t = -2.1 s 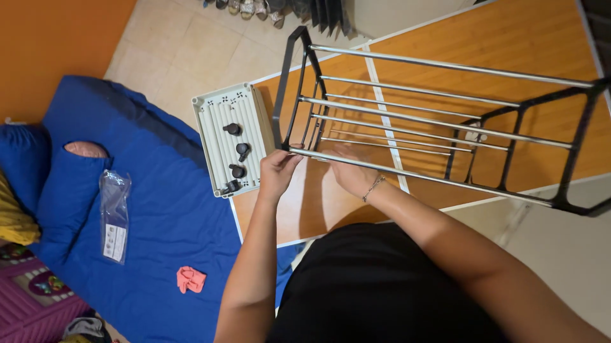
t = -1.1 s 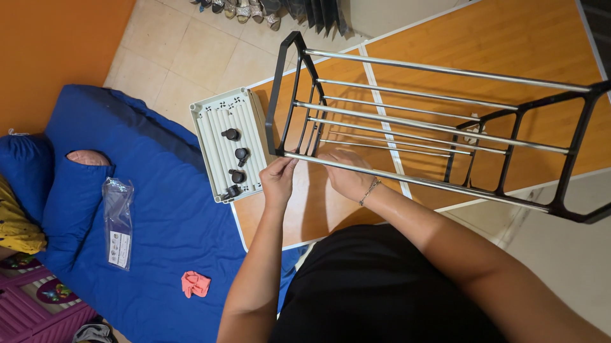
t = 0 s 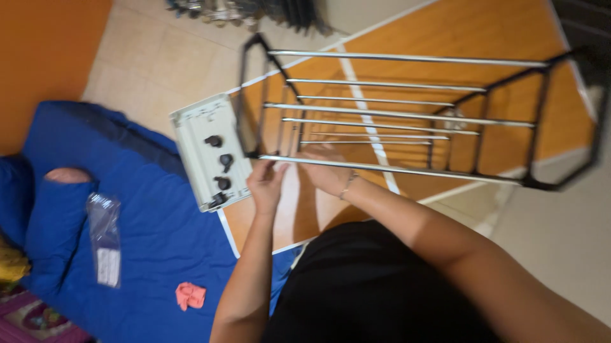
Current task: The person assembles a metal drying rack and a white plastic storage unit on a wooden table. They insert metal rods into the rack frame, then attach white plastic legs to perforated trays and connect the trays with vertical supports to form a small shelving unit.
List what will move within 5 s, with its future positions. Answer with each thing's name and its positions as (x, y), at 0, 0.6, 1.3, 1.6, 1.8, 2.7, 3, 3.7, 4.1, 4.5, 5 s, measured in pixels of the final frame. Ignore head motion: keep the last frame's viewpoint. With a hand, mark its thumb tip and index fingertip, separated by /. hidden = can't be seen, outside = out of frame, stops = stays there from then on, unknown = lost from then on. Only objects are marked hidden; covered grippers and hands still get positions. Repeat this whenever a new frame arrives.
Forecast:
black metal rack with chrome rods: (384, 118) (373, 115) (381, 113) (384, 121) (385, 130) (391, 140) (388, 134) (388, 140) (391, 143) (395, 142) (400, 148)
left hand: (285, 164)/(276, 157) (271, 165)/(264, 157) (283, 167)/(283, 160) (283, 179)/(285, 172) (278, 168)/(281, 165) (298, 155)/(292, 143) (294, 153)/(290, 138) (295, 154)/(289, 140) (300, 156)/(294, 143) (304, 151)/(304, 145) (306, 158)/(301, 153)
right hand: (302, 162)/(295, 160) (305, 191)/(296, 182) (374, 181)/(365, 175) (361, 143)/(356, 136) (352, 139)/(355, 137) (343, 140)/(343, 143) (339, 134)/(341, 132) (342, 138)/(341, 137) (343, 136)/(344, 137) (342, 140)/(342, 139) (353, 167)/(342, 159)

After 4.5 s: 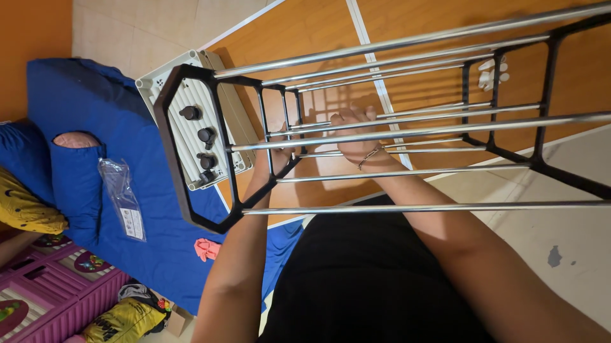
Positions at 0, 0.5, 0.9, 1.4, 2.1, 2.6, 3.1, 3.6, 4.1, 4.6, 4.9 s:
black metal rack with chrome rods: (396, 126) (401, 135) (406, 146) (404, 146) (405, 148) (400, 143) (385, 126) (373, 84) (365, 77) (372, 65) (356, 65)
left hand: (294, 136)/(294, 128) (296, 146)/(291, 138) (293, 154)/(297, 159) (288, 153)/(290, 156) (287, 154)/(290, 155) (287, 152)/(292, 152) (275, 147)/(281, 152) (284, 150)/(290, 151) (269, 164)/(265, 148) (293, 170)/(292, 165) (281, 168)/(279, 165)
right hand: (334, 126)/(335, 124) (346, 159)/(334, 150) (361, 163)/(353, 158) (357, 170)/(348, 160) (353, 165)/(345, 157) (355, 163)/(343, 157) (353, 163)/(331, 156) (359, 154)/(345, 151) (391, 142)/(386, 137) (420, 121)/(416, 119) (429, 116)/(419, 114)

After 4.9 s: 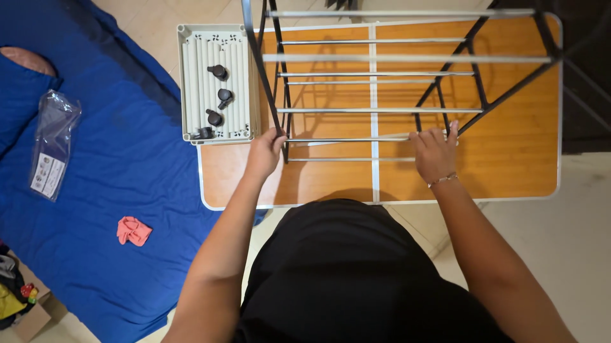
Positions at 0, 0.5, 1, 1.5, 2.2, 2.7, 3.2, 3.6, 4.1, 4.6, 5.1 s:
black metal rack with chrome rods: (382, 76) (377, 71) (362, 73) (364, 77) (381, 115) (387, 123) (387, 121) (379, 122) (381, 124) stops
left hand: (285, 136)/(283, 134) (289, 97)/(285, 102) (280, 95)/(279, 102) (282, 100)/(280, 106) (302, 194)/(294, 168) (296, 186)/(302, 169) (306, 181)/(308, 174) (307, 187)/(307, 177) (300, 181)/(302, 169) (303, 175)/(303, 167) (304, 178)/(305, 167)
right hand: (420, 140)/(412, 136) (433, 121)/(423, 113) (419, 112)/(406, 106) (416, 116)/(407, 108) (361, 210)/(354, 199) (326, 192)/(321, 181) (334, 185)/(326, 180) (342, 183)/(330, 176) (336, 182)/(324, 173) stops

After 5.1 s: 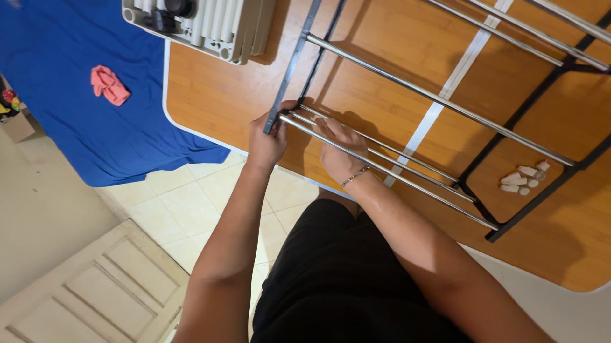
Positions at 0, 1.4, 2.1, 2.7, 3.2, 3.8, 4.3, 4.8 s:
black metal rack with chrome rods: (444, 88) (449, 63) (446, 68) (451, 53) (459, 54) (462, 59) (455, 57) (454, 57)
left hand: (288, 117)/(293, 103) (279, 115)/(276, 95) (281, 116)/(277, 97) (277, 118)/(274, 98) (278, 113)/(275, 94) stops
right hand: (327, 135)/(317, 119) (316, 127)/(301, 110) (316, 126)/(302, 108) (314, 129)/(299, 111) (313, 131)/(299, 112) (319, 127)/(304, 102) (319, 128)/(305, 109) (319, 129)/(303, 108)

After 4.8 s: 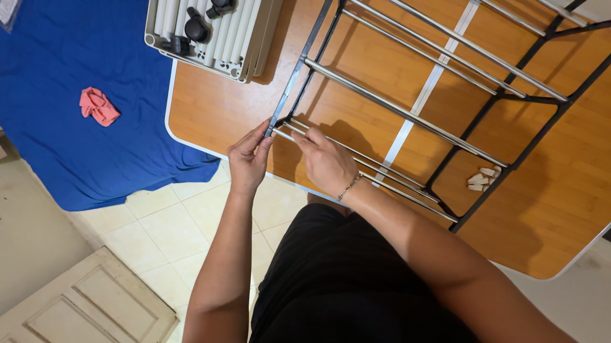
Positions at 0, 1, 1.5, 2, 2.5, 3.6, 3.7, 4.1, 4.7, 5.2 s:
black metal rack with chrome rods: (425, 86) (428, 63) (444, 67) (444, 51) (464, 43) outside (581, 5) outside outside outside
left hand: (271, 135)/(268, 119) (275, 136)/(272, 122) (318, 14)/(321, 25) outside outside outside outside outside outside outside
right hand: (307, 151)/(292, 132) (318, 162)/(322, 131) (607, 141)/(523, 118) outside/(585, 72) outside outside outside (606, 251)/outside (521, 289)/(582, 314) (510, 292)/(525, 291)

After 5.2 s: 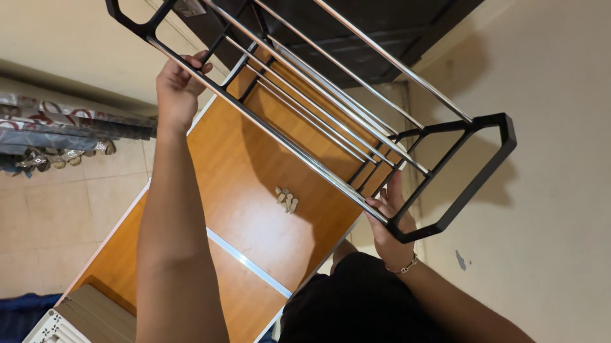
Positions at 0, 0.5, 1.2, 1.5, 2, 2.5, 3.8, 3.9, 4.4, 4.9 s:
black metal rack with chrome rods: (320, 110) (352, 69) stops
white tray holding tubes and caster wheels: (52, 331) (52, 331) (52, 331) (52, 331) (68, 324) (68, 317) (211, 301) (211, 311) (211, 314) (226, 310)
left hand: (201, 73)/(198, 64) (173, 107)/(154, 81) (91, 313)/(75, 314) (107, 333)/(89, 338) (121, 328)/(126, 329) (116, 333)/(120, 336) (205, 331)/(199, 325) (198, 334)/(195, 327) (172, 338)/(162, 338) (157, 325)/(156, 325)
right hand: (365, 208)/(367, 196) (369, 206)/(389, 182) (279, 184)/(277, 179) (211, 224)/(206, 211) (178, 276)/(168, 262) (175, 278)/(165, 260) (257, 260)/(257, 247) (255, 249)/(248, 235) (260, 271)/(257, 264) (269, 238)/(267, 231)

